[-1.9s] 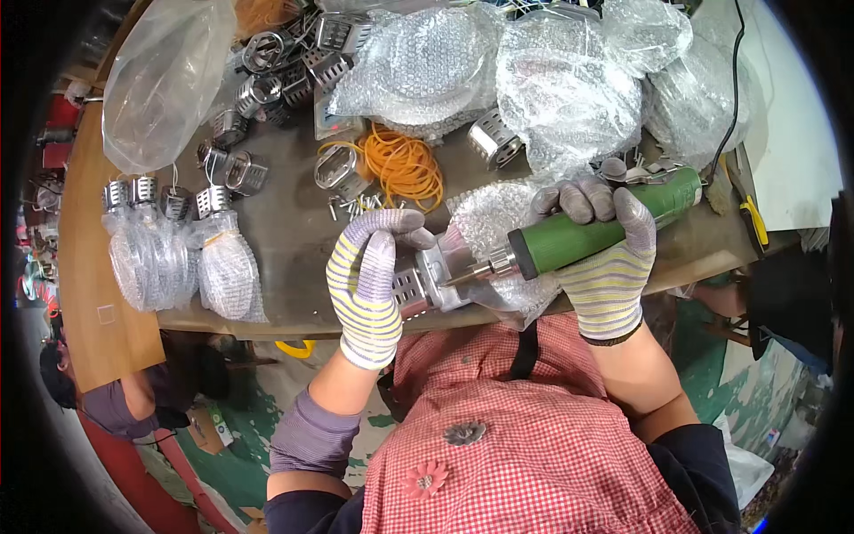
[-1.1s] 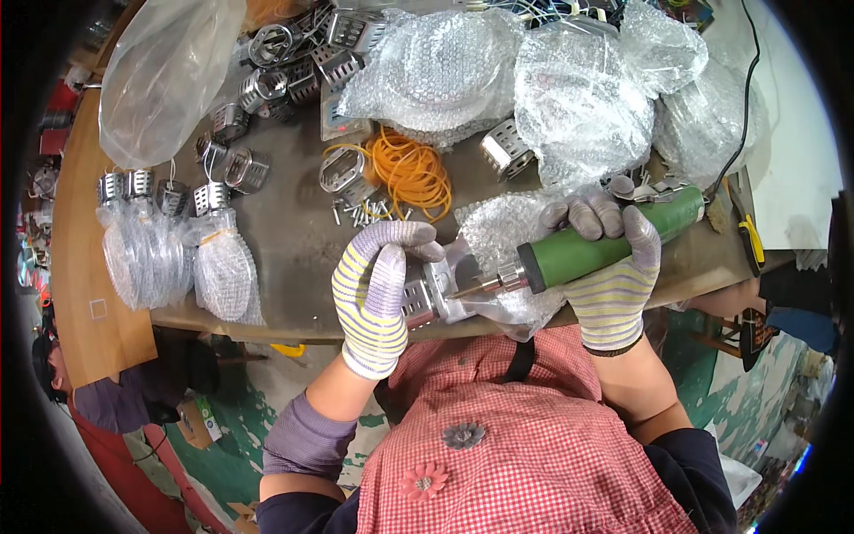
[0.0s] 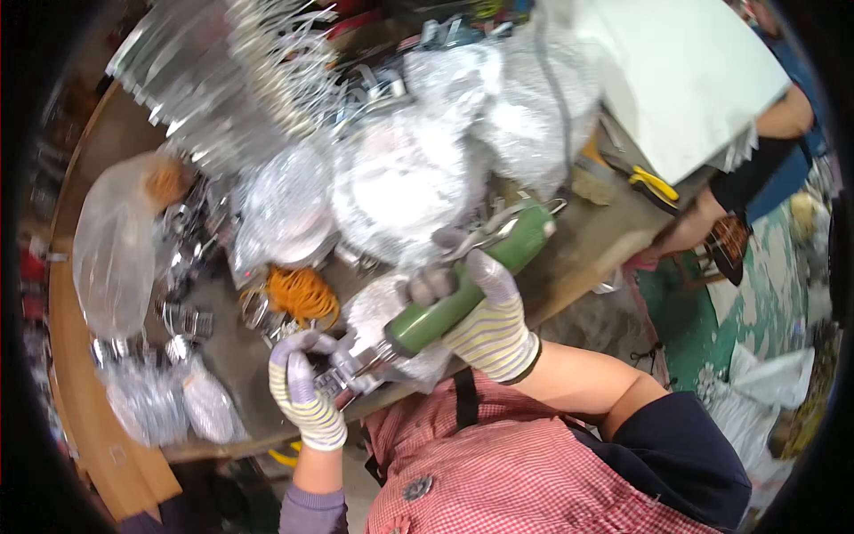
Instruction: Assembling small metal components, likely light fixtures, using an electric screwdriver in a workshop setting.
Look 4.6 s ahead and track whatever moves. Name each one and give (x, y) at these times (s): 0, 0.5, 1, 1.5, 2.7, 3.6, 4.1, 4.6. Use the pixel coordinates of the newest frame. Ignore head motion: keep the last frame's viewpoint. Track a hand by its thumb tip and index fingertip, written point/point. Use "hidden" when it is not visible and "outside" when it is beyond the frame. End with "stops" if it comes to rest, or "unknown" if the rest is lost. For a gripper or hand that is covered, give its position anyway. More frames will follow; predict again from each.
green electric screwdriver: (460, 290) (627, 134) (626, 172) stops
bubble-wrapped metal disc with perforated cap: (384, 336) (402, 319) (378, 326) (277, 371) (289, 426) (290, 408) (319, 410) (296, 405)
orange rubber band: hidden hidden hidden hidden hidden (342, 493) (315, 342) (314, 427)
left hand: (297, 358)/(309, 338) (382, 388)/(355, 327) (388, 376)/(315, 322) (302, 422)/(269, 384) (295, 473)/(295, 429) (291, 455)/(307, 410) (325, 463)/(308, 401) (284, 447)/(306, 404)
right hand: (483, 259)/(439, 239) (625, 144)/(640, 100) (414, 348)/(402, 314) (383, 423)/(378, 407) (264, 274)/(272, 252) (345, 488)/(339, 476) (386, 297)/(326, 330) (435, 290)/(380, 291)

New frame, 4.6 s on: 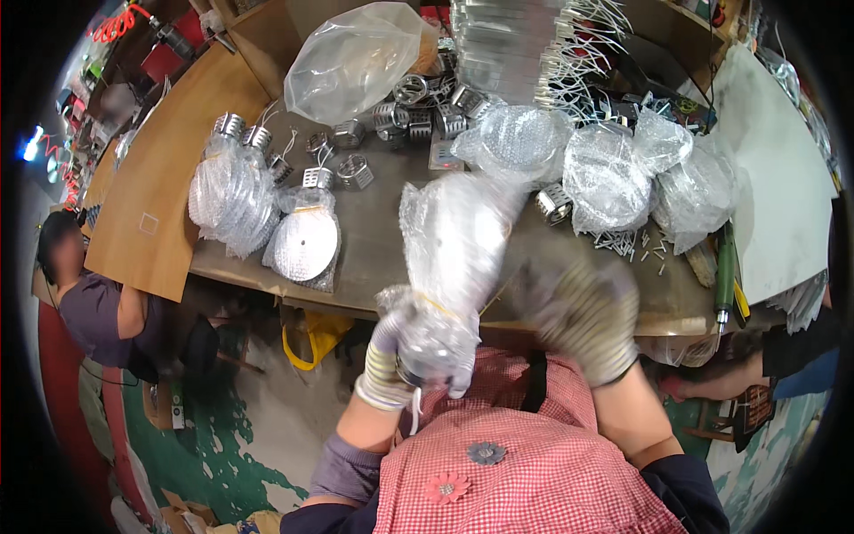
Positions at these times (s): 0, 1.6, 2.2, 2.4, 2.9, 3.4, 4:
bubble-wrapped metal disc with perforated cap: (447, 274) (311, 234) (319, 231) (311, 230) stops
bubble-wrapped metal disc with white leads: (662, 140) (662, 140) (662, 140) (662, 140) (662, 140) (659, 134) (596, 225)
left hand: (397, 305)/(440, 285) (318, 235)/(315, 184) (335, 234)/(331, 186) (333, 236)/(319, 187) (629, 191)/(648, 150) (653, 143)/(643, 125) (577, 293)/(554, 235)
right hand: (608, 253)/(557, 239) (412, 388)/(394, 368) (496, 134)/(510, 110) (541, 125)/(558, 107) (692, 197)/(703, 188) (598, 263)/(601, 250) (649, 272)/(603, 219)

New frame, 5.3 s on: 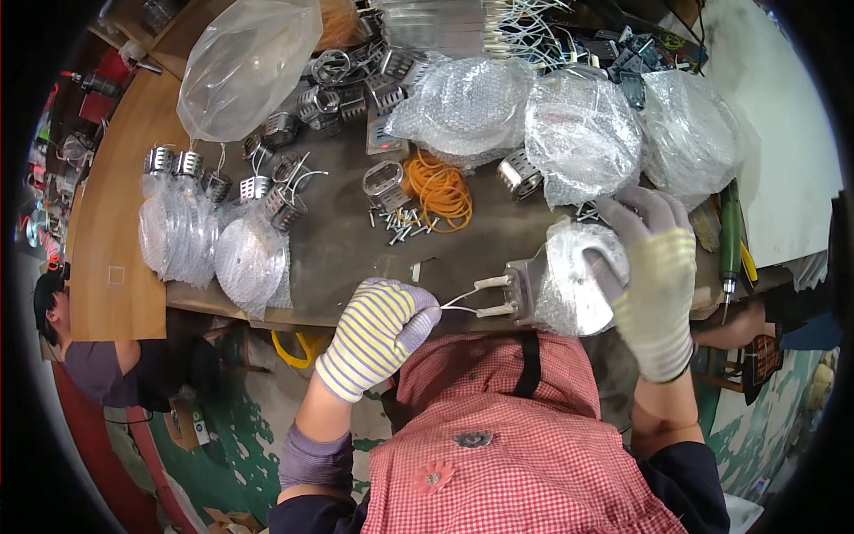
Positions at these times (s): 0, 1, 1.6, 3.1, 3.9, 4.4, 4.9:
bubble-wrapped metal disc with white leads: (567, 280) (581, 271) (581, 275) (565, 275) (542, 282) (550, 275) (551, 270)
perforated metal cap: (386, 184) (386, 182) (390, 288) (442, 314) (447, 319) (437, 323) (471, 295)
left hand: (433, 314)/(430, 312) (393, 203)/(361, 159) (396, 313)/(385, 262) (380, 280)/(372, 243) (440, 285)/(450, 272) (449, 299)/(470, 274) (458, 305)/(466, 288)
right hand: (578, 266)/(590, 224) (456, 275)/(464, 268) (441, 299)/(448, 286) (474, 343)/(457, 271) (642, 239)/(658, 215) (474, 320)/(465, 294) (473, 351)/(465, 333)

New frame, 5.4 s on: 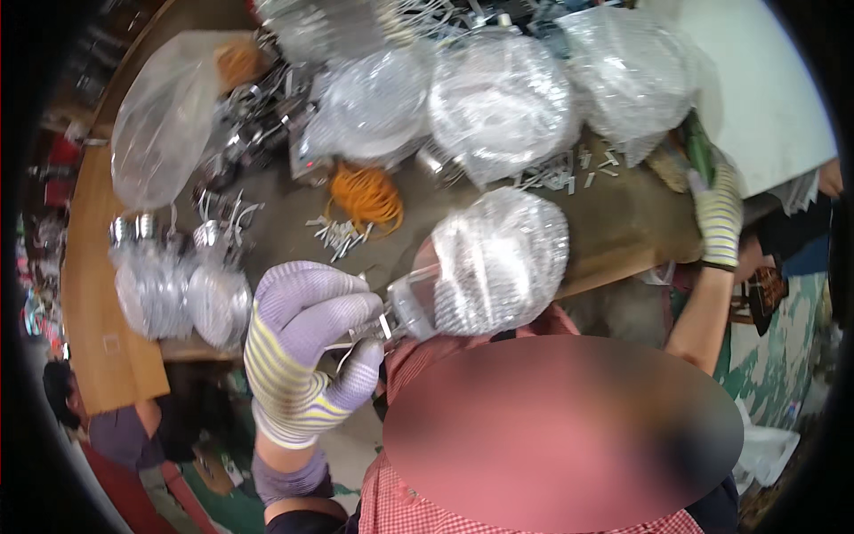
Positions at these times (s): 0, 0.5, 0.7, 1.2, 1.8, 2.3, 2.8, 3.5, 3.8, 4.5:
green electric screwdriver: (702, 155) (554, 234) (531, 239) (521, 239) (520, 236) (518, 239) (536, 251) (529, 252) (526, 252) (547, 254)
bubble-wrapped metal disc with white leads: (488, 264) (465, 272) (461, 277) (458, 276) (458, 275) (457, 277) (458, 277) (458, 277) (457, 278) (442, 278)
left hand: (375, 343)/(367, 311) (405, 323)/(371, 281) (412, 315)/(372, 277) (411, 314)/(373, 278) (403, 313)/(378, 275) (411, 315)/(384, 275) (343, 299)/(354, 278) (361, 298)/(366, 277) (366, 309)/(359, 287) (347, 313)/(367, 314)
right hand: (694, 169)/(712, 146) (629, 179)/(586, 161) (591, 184)/(557, 175) (578, 183)/(547, 181) (579, 183)/(549, 181) (573, 182)/(544, 176) (594, 199)/(560, 188) (582, 199)/(556, 196) (577, 197)/(552, 194) (624, 193)/(583, 171)

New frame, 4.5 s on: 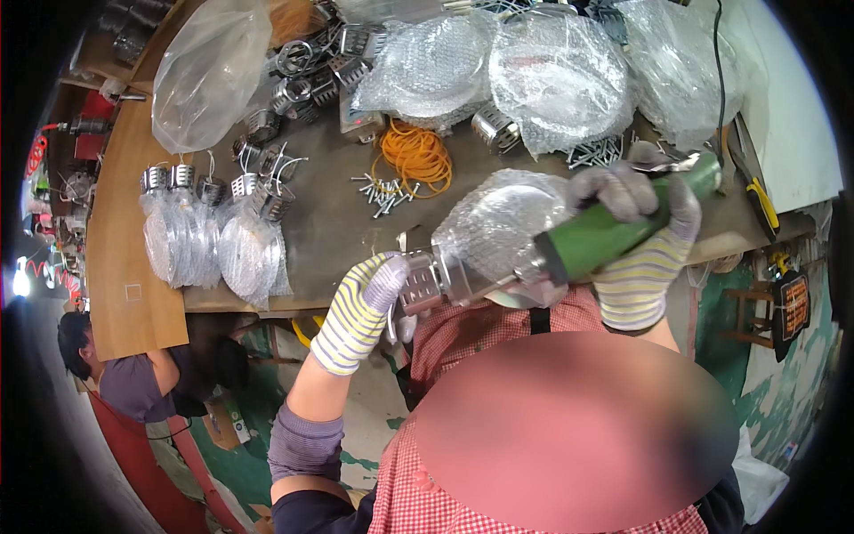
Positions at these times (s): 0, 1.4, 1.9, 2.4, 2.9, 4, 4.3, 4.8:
bubble-wrapped metal disc with white leads: (500, 240) (528, 233) (526, 231) (520, 238) (539, 235) (536, 234) stops
left hand: (399, 261)/(416, 268) (431, 283)/(436, 259) (438, 300)/(438, 285) (456, 283)/(455, 260) (438, 254)/(451, 224) (449, 273)/(491, 247) (453, 279)/(496, 247) (447, 276)/(499, 216)
right hand: (690, 180)/(654, 152) (657, 191)/(634, 171) (652, 189)/(622, 165) (654, 188)/(632, 173) (658, 192)/(633, 169) (660, 190)/(633, 169) (660, 189)/(637, 169) (655, 196)/(635, 175)

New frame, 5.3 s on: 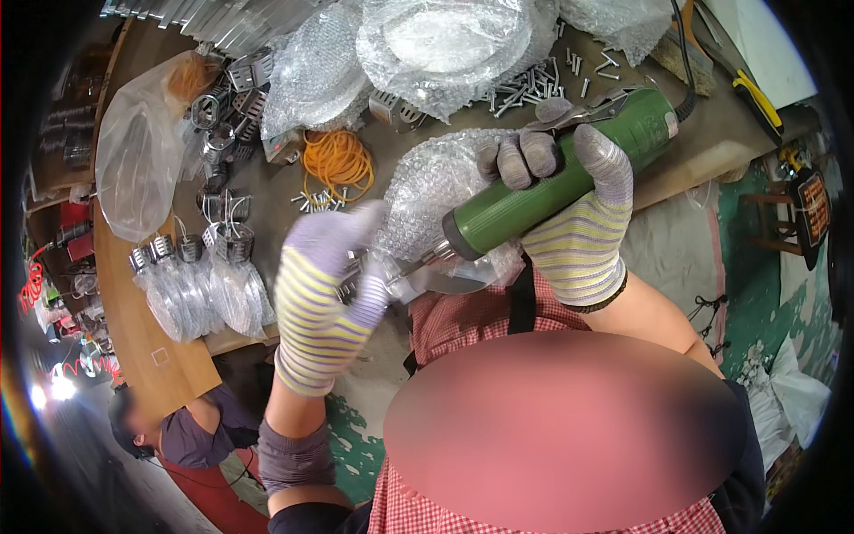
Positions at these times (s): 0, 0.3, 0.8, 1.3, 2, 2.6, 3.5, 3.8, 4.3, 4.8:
green electric screwdriver: (550, 183) (538, 187) (524, 193) (532, 187) (533, 181) (541, 176) (553, 175) (553, 169) (547, 173) (543, 171)
bubble-wrapped metal disc with white leads: (444, 214) (440, 219) (430, 224) (428, 218) (428, 218) (446, 212) (453, 213) (446, 219) stops
perforated metal cap: (355, 287) (364, 295) (362, 291) (358, 294) (358, 294) (376, 299) (380, 299) (359, 294) stops
left hand: (356, 262)/(372, 210) (334, 247)/(334, 218) (337, 249)/(336, 225) (284, 230)/(278, 213) (293, 212)/(290, 190) (387, 286)/(394, 264) (412, 278)/(399, 232) (380, 246)/(385, 210) (302, 231)/(295, 215) (287, 229)/(279, 219)
right hand: (590, 126)/(553, 110) (585, 130)/(550, 110) (570, 133)/(541, 117) (581, 123)/(546, 107) (578, 125)/(546, 104) (574, 121)/(538, 102) (591, 118)/(549, 97) (582, 114)/(540, 91) (587, 118)/(543, 101) (591, 108)/(548, 92)

